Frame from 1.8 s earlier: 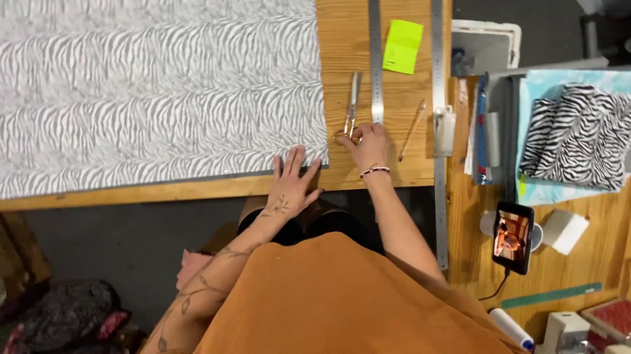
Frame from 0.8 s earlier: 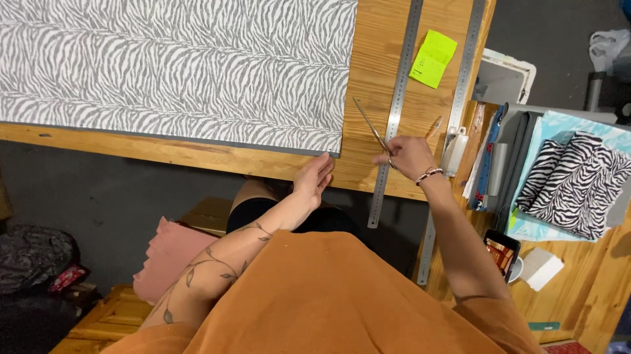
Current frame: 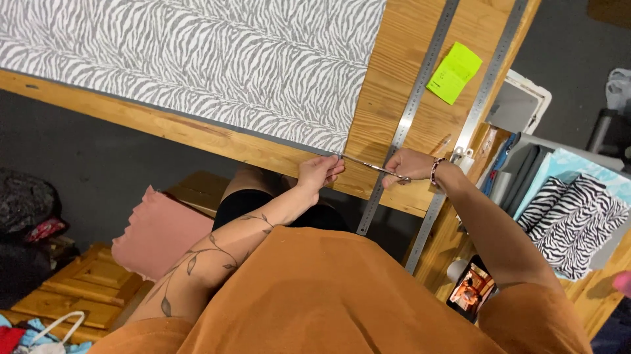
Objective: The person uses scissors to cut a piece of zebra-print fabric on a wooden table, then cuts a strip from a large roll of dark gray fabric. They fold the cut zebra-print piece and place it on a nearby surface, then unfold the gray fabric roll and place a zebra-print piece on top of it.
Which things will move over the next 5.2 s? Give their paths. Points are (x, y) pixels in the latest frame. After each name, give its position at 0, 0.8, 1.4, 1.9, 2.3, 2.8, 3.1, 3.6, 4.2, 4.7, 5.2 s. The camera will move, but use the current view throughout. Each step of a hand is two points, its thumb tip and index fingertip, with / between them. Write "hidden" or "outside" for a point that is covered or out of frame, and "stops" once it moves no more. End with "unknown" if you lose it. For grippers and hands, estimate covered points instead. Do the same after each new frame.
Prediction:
metal scissors: (376, 168) (375, 168) (375, 167) (372, 165) (368, 165) (360, 163) (354, 161) (345, 158) (336, 156) (329, 153) (321, 152)
left hand: (338, 157)/(337, 162) (339, 157)/(338, 160) (339, 157)/(338, 160) (338, 157)/(337, 160) (339, 158)/(337, 160) (337, 161)/(336, 161) (336, 163)/(334, 161) (331, 171)/(331, 169) (325, 178)/(326, 178) (321, 181)/(323, 182) (313, 189)/(313, 189)
right hand: (380, 190)/(400, 184) (379, 188)/(398, 180) (381, 188)/(401, 177) (377, 186)/(398, 174) (370, 184)/(392, 175) (368, 181)/(386, 175) (360, 177)/(378, 173) (353, 174)/(369, 170) (341, 176)/(361, 170) (333, 169)/(351, 165) (322, 171)/(344, 165)

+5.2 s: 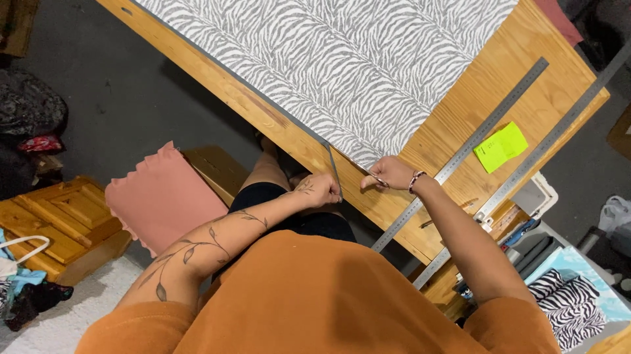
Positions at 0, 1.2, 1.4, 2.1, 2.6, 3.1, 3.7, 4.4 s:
metal scissors: (363, 169) (353, 163) (353, 164) (347, 159) (336, 152) (328, 145) (327, 142) (319, 136)
left hand: (339, 200)/(338, 200) (328, 148)/(326, 149) (328, 149)/(327, 150) (323, 152)/(322, 152) (321, 155)/(322, 155) (319, 156)/(320, 157) (289, 113)/(289, 120) (287, 120)/(287, 121)
right hand: (358, 187)/(379, 189) (346, 180)/(368, 183) (346, 181)/(370, 184) (338, 173)/(363, 176) (325, 164)/(352, 168) (318, 156)/(344, 161) (319, 157)/(343, 162) (308, 149)/(334, 154)

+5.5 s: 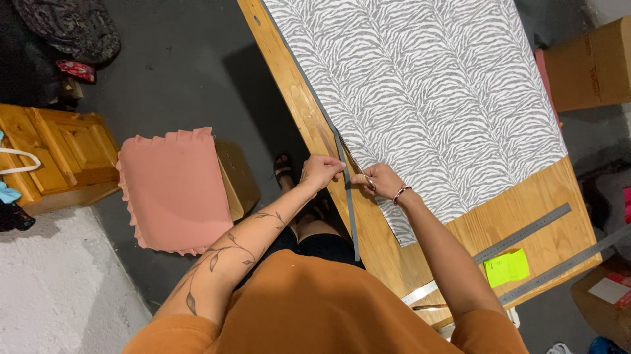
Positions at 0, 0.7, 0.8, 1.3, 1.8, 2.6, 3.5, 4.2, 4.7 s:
metal scissors: (360, 171) (353, 156) (352, 156) (347, 146) (343, 139) (341, 133) (342, 130) (336, 125) (331, 114)
thin dark gray fabric strip: (345, 170) (343, 174) (343, 176) (342, 176) (339, 175) (340, 175) (339, 161) (339, 161) (335, 155)
left hand: (343, 167)/(344, 168) (339, 167)/(340, 167) (339, 167)/(339, 167) (338, 169)/(336, 168) (336, 169)/(337, 170) (340, 167)/(336, 166) (324, 104)/(319, 104) (321, 105)/(317, 104) (318, 106)/(314, 105)
right hand: (346, 179)/(367, 192) (339, 165)/(359, 177) (339, 165)/(359, 177) (333, 153)/(353, 167) (328, 145)/(349, 158) (326, 139)/(346, 152) (323, 136)/(345, 150) (319, 130)/(341, 144) (315, 123)/(338, 137)

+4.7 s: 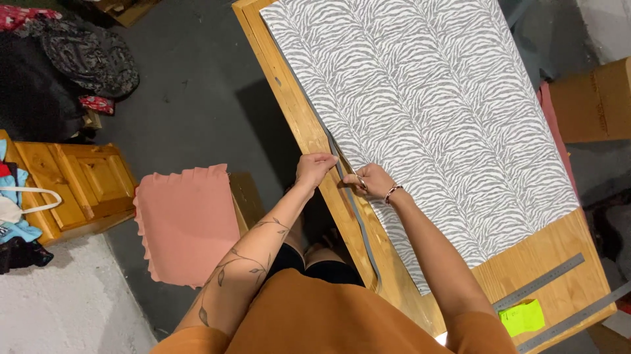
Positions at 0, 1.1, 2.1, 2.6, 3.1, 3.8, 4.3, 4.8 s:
metal scissors: (352, 171) (345, 154) (331, 135) (335, 137) (331, 132) (324, 124) (323, 117) (318, 110)
thin dark gray fabric strip: (355, 206) (347, 202) (341, 195) (340, 187) (342, 185) (339, 178) (333, 171) (330, 166)
left hand: (338, 159)/(333, 157) (333, 163)/(329, 160) (330, 164)/(329, 163) (317, 125)/(317, 124) (314, 107)/(311, 111) (308, 110)/(309, 109) stops
right hand: (337, 180)/(359, 193) (329, 163)/(350, 176) (317, 145)/(339, 160) (320, 146)/(340, 159) (322, 140)/(341, 155) (311, 134)/(334, 147) (309, 126)/(331, 139) (303, 117)/(326, 132)

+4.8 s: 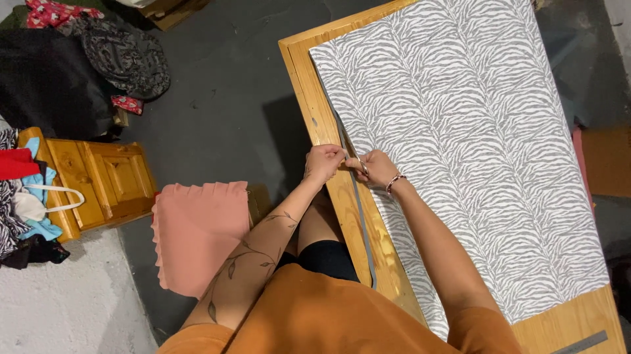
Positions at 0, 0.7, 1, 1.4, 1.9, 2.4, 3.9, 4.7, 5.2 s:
metal scissors: (357, 155) (351, 144) (349, 139) (347, 133) (343, 125) (347, 121) (339, 114) (335, 109) (334, 105)
thin dark gray fabric strip: (361, 210) (357, 203) (356, 203) (356, 200) (354, 195) (343, 190) (323, 163) stops
left hand: (343, 151)/(344, 151) (343, 152)/(342, 152) (341, 154)/(342, 151) (341, 154)/(343, 153) (341, 155)/(342, 154) (329, 145)/(330, 146) (324, 102)/(322, 99) (324, 106)/(322, 103) (323, 107)/(321, 105)
right hand: (341, 161)/(362, 178) (335, 151)/(355, 167) (334, 143)/(353, 161) (331, 136)/(351, 153) (326, 130)/(347, 146) (342, 132)/(359, 161) (324, 117)/(343, 137) (319, 115)/(339, 135) (318, 110)/(339, 129)

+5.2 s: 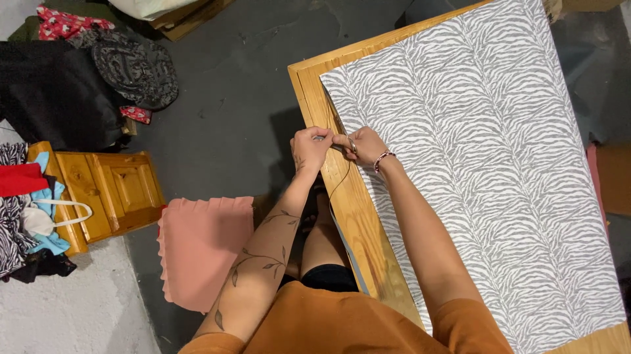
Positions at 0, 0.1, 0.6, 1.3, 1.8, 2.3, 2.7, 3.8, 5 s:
metal scissors: (346, 133) (345, 129) (342, 126) (339, 118) (361, 91) (358, 90) (372, 87) (453, 138) (457, 172)
thin dark gray fabric strip: (333, 191) (333, 191) (333, 192) (333, 192) (333, 187) (339, 182) (337, 173) (442, 154) outside
left hand: (334, 133)/(332, 130) (336, 132)/(331, 130) (337, 133)/(332, 132) (336, 137)/(332, 134) (325, 129)/(321, 116) (334, 110)/(325, 80) (331, 98)/(324, 85) (373, 120)/(395, 103) (426, 227)/(459, 210)
right hand: (329, 138)/(350, 156) (327, 134)/(348, 154) (327, 133)/(347, 152) (322, 126)/(346, 144) (351, 96)/(350, 130) (346, 100)/(346, 129) (357, 102)/(352, 129) (430, 164)/(449, 157) outside

